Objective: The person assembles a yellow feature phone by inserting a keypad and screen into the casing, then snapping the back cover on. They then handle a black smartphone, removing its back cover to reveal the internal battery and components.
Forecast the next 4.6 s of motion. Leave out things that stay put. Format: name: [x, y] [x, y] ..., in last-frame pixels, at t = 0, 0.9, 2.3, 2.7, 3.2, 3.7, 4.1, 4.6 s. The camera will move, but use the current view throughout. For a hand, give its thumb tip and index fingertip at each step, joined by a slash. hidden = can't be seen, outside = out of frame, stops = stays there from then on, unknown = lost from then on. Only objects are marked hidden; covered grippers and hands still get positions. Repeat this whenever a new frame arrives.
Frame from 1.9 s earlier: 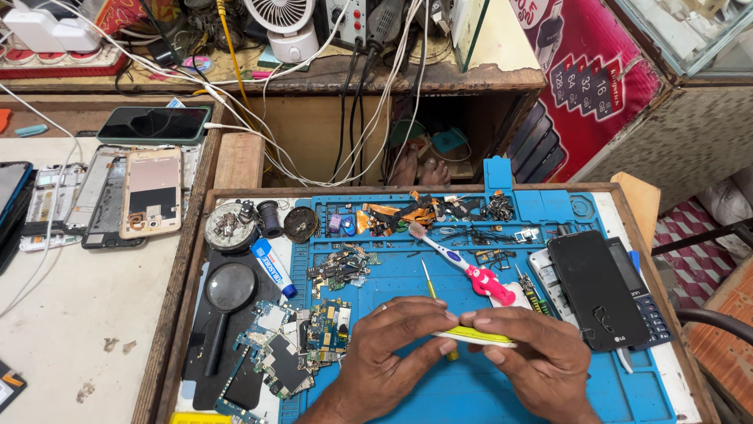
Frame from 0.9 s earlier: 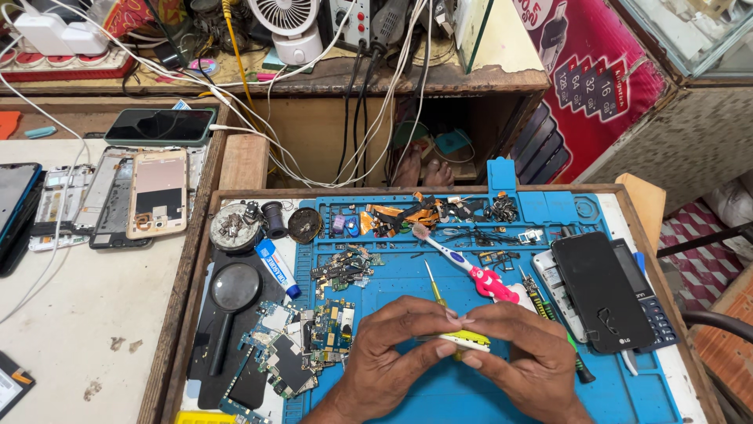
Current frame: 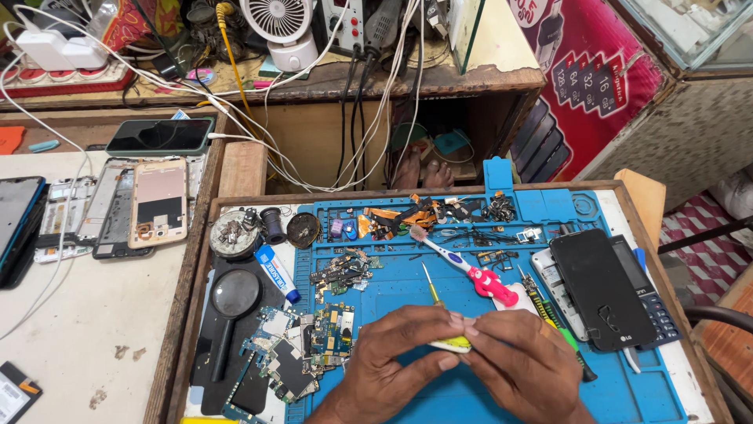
yellow and white feature phone: [453, 343] [450, 358] [464, 335] [457, 331] [451, 330] [453, 350] [449, 319] [442, 315]
left hand: [449, 362]/[455, 329] [461, 369]/[454, 345] [434, 343]/[434, 315] [441, 348]/[437, 310] [451, 359]/[448, 330] [452, 370]/[447, 341] [442, 353]/[443, 325] [458, 355]/[457, 335]
right hand: [462, 349]/[472, 328] [456, 363]/[459, 335] [480, 346]/[473, 322] [486, 335]/[481, 319] [466, 361]/[465, 328] [457, 361]/[461, 333] [452, 363]/[465, 331] [466, 343]/[467, 307]

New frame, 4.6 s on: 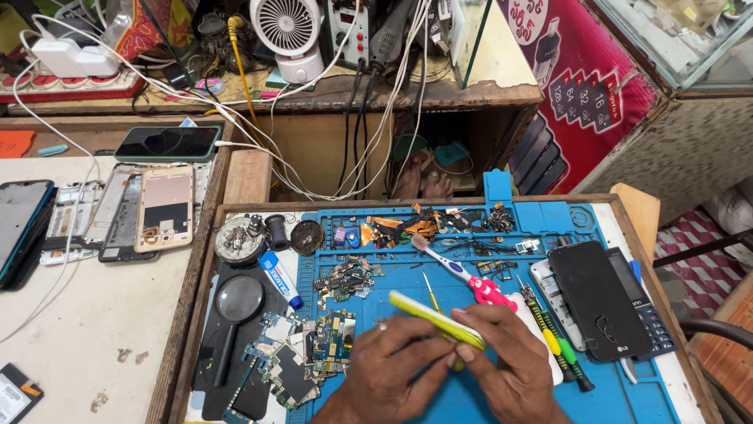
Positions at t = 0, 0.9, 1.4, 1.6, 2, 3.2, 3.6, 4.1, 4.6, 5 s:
yellow and white feature phone: [438, 320] [467, 373] [458, 363] [456, 364] [451, 377] [456, 333] [451, 336] [419, 337] stops
left hand: [453, 360]/[452, 340] [455, 383]/[462, 349] [450, 376]/[442, 357] [447, 379]/[440, 362] [438, 390]/[433, 376] [422, 346]/[415, 301] [419, 323]/[426, 295] [405, 301]/[410, 277] [406, 302]/[402, 277] [407, 304]/[403, 277]
right hand: [462, 348]/[462, 313] [455, 375]/[467, 353] [455, 373]/[461, 339] [455, 378]/[457, 346] [451, 385]/[458, 358] [490, 362]/[502, 341] [460, 381]/[485, 366] [438, 402]/[443, 372] stops

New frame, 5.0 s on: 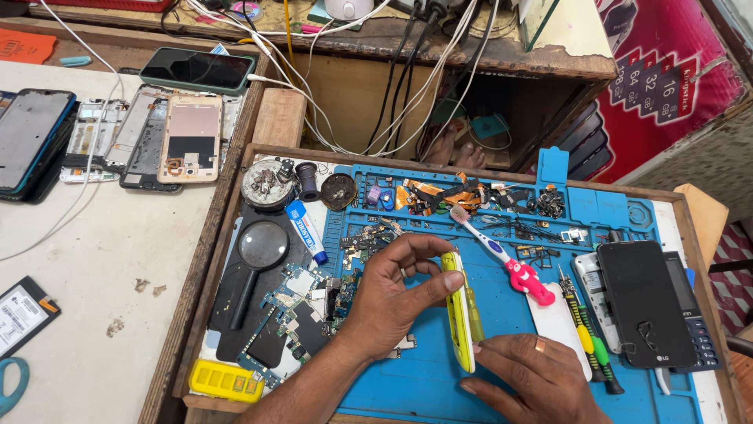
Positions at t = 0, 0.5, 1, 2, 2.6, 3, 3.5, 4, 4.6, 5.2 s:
yellow and white feature phone: [459, 313] [409, 280] [387, 268] [395, 272] [392, 280] [399, 282] [403, 279] [457, 328] [469, 304] [483, 316]
white phone back cover: [557, 323] [557, 323] [557, 329] [609, 321] [403, 281] [402, 281] [401, 275] [444, 323] [472, 311] [478, 322]
left hand: [456, 282]/[452, 253] [401, 234]/[422, 219] [389, 239]/[407, 206] [361, 217]/[424, 211] [399, 233]/[435, 216] [378, 229]/[435, 215] [439, 270]/[437, 218] [467, 348]/[480, 248] [480, 342]/[491, 300] [484, 344]/[493, 313]
right hand: [467, 388]/[477, 354] [470, 377]/[476, 352] [544, 361]/[572, 347] [648, 350]/[650, 331] [421, 334]/[439, 280] [408, 343]/[428, 282] [416, 346]/[424, 296] [458, 332]/[464, 298] [502, 310]/[503, 274] [515, 335]/[509, 288]

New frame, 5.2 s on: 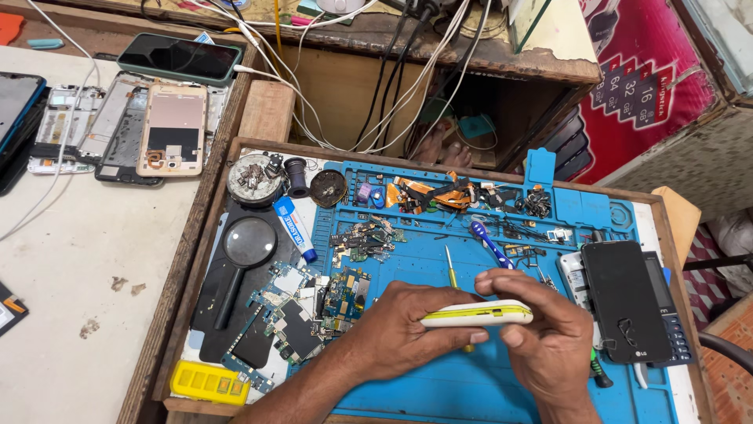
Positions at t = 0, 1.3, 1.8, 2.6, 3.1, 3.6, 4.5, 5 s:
yellow and white feature phone: [476, 314] [490, 300] [495, 300] [493, 301] [492, 316] stops
white phone back cover: [476, 322] [490, 296] [491, 296] [493, 295] [492, 310] stops
left hand: [478, 343]/[486, 312] [444, 279]/[481, 271] [469, 301]/[477, 291] [468, 316]/[475, 278] [464, 326]/[471, 300] [468, 328]/[472, 300] [473, 332]/[474, 305] [472, 328]/[468, 301]
right hand: [508, 333]/[502, 287] [538, 317]/[537, 250] [527, 305]/[520, 273] [502, 317]/[519, 290] [498, 328]/[509, 304] [498, 324]/[507, 307] [483, 328]/[502, 294] [513, 325]/[512, 305]

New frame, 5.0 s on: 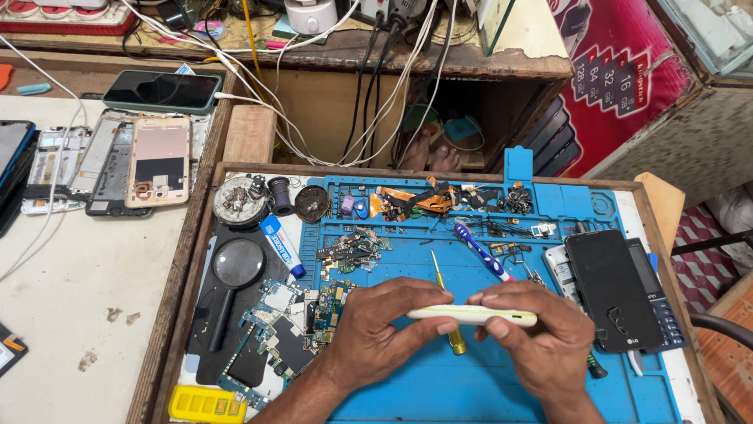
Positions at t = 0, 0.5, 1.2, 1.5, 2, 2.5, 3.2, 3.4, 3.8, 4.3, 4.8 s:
yellow and white feature phone: [472, 316] [480, 315] [449, 311] [404, 250] [382, 241] [358, 237] [333, 250] [333, 250] [343, 253] [348, 260] [389, 263]
white phone back cover: [472, 310] [480, 310] hidden hidden hidden hidden hidden hidden hidden hidden [385, 266]
pink and blue toothbrush: [499, 270] [499, 270] [499, 270] [499, 270] [499, 270] [499, 270] [499, 270] [499, 270] [493, 259] [496, 268] [435, 269]
translucent yellow screwdriver: [448, 302] [448, 302] [448, 302] [448, 302] [448, 302] [443, 306] [426, 360] [429, 377] stops
left hand: [449, 327]/[443, 301] [459, 339]/[454, 312] [436, 294]/[442, 263] [394, 253]/[407, 236] [346, 235]/[386, 217] [334, 232]/[376, 226] [293, 235]/[350, 221] [291, 235]/[350, 221] [300, 233]/[363, 218] [305, 230]/[375, 230] [410, 276]/[394, 233]
right hand: [492, 322]/[490, 302] [504, 324]/[508, 290] [523, 306]/[533, 264] [510, 332]/[518, 304] [442, 363]/[446, 346] [437, 302]/[455, 295] [425, 376]/[439, 351] [448, 309]/[457, 297] [485, 265]/[492, 241] [493, 265]/[494, 237] [442, 304]/[444, 279]

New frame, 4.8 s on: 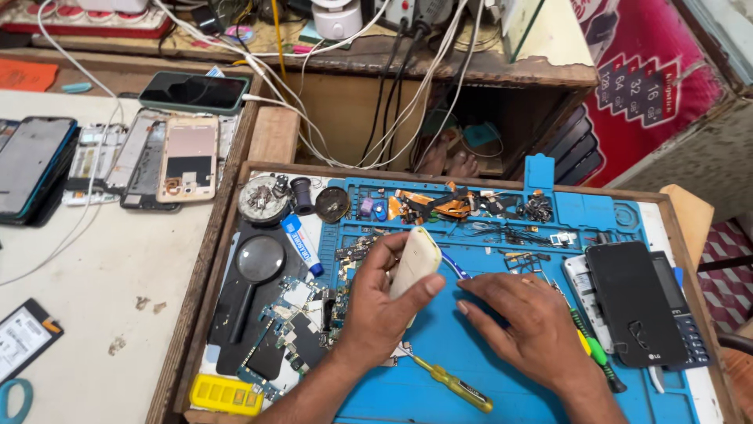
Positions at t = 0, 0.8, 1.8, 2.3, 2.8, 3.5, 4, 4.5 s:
yellow and white feature phone: [418, 266] [491, 319] [530, 285] [530, 285] hidden hidden hidden hidden
pink and blue toothbrush: [462, 274] [471, 257] stops
black LG smartphone: [635, 304] [665, 293] [691, 332] [681, 333] [562, 325] [541, 320] [540, 325] [547, 324]
left hand: [438, 279]/[423, 237] [502, 321]/[491, 260] [567, 349]/[571, 316] [659, 313]/[647, 269] [606, 310]/[550, 233] [597, 292]/[540, 243] [603, 305]/[553, 244] [623, 337]/[562, 259]
right hand: [468, 310]/[471, 286] [639, 323]/[682, 268] [732, 345]/[709, 312] [724, 345]/[701, 314] [551, 370]/[549, 321] [540, 397]/[535, 357] [539, 407]/[532, 360] [545, 397]/[536, 371]

